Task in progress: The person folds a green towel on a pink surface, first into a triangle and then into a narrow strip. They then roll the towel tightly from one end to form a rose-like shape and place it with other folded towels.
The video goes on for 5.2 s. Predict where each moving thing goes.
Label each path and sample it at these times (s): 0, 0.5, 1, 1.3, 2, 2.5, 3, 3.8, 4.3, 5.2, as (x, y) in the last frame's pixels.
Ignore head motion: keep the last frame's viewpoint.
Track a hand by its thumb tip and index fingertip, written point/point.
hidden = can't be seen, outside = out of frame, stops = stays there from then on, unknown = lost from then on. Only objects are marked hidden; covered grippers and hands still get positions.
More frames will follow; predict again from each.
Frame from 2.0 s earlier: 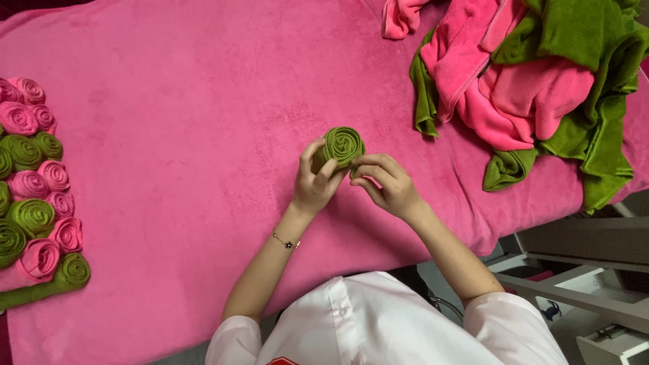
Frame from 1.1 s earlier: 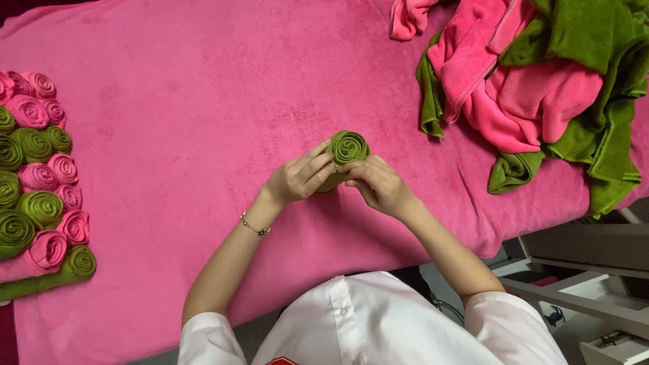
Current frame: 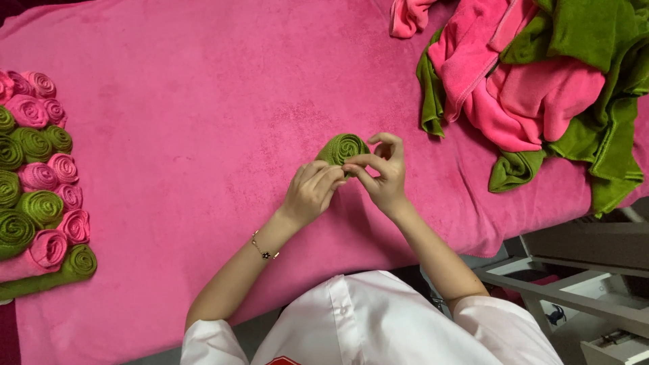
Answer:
rolled green towel: (341, 156) (335, 155) (335, 157) (332, 155) (330, 154) (330, 159) (329, 157) (332, 172) (340, 186) (327, 174)
left hand: (344, 180)/(344, 173) (336, 175)/(333, 173) (341, 179)/(340, 171) (342, 180)/(337, 167) (341, 175)/(332, 173) (344, 181)/(329, 178) (339, 178)/(335, 171) (333, 189)/(351, 154) (343, 164)/(343, 159) (302, 143)/(311, 124)
right hand: (348, 158)/(351, 157) (337, 180)/(341, 166) (347, 178)/(352, 175) (348, 172)/(356, 171) (348, 176)/(345, 166) (339, 175)/(342, 170) (344, 179)/(341, 157) (344, 183)/(344, 179) (357, 159)/(360, 162) (344, 170)/(349, 146)

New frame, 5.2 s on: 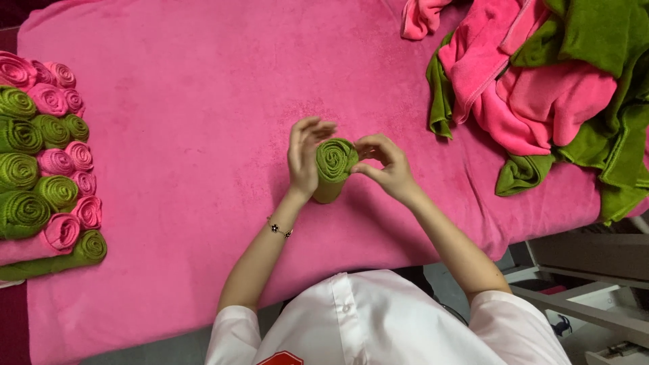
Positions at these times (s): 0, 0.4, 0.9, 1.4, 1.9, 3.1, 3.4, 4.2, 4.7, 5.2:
rolled green towel: (333, 168) (338, 152) (313, 157) (312, 153) (321, 149) (317, 160) (319, 154) (322, 154) (324, 144) (325, 149)
left hand: (309, 137)/(318, 119) (350, 172)/(326, 128) (341, 171)/(336, 131) (288, 155)/(269, 149) (323, 141)/(315, 133) (296, 153)/(283, 148) (294, 155)/(276, 154) (317, 148)/(302, 139) (299, 148)/(280, 145) (291, 149)/(271, 143)
right hand: (349, 166)/(355, 142) (365, 140)/(359, 131) (354, 132)/(346, 125) (337, 131)/(345, 122) (320, 133)/(319, 129) (339, 136)/(338, 128) (348, 145)/(356, 129) (339, 133)/(342, 117) (350, 132)/(362, 113) (351, 127)/(365, 110)

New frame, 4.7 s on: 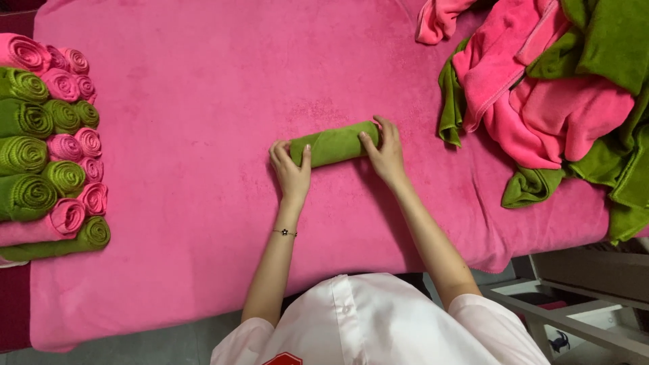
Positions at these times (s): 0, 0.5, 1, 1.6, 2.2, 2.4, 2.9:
rolled green towel: (334, 145) (334, 149) (332, 142) (334, 141) (330, 143) (328, 151) (326, 194)
left hand: (308, 147)/(289, 143) (300, 148)/(281, 140) (325, 148)/(322, 133) (316, 139)/(291, 129) (332, 141)/(323, 127) (328, 159)/(320, 141) (347, 193)/(344, 197)
right hand: (361, 134)/(374, 115) (362, 130)/(377, 113) (347, 140)/(349, 124) (355, 132)/(369, 112) (342, 139)/(344, 125) (360, 138)/(356, 125) (360, 191)/(360, 181)

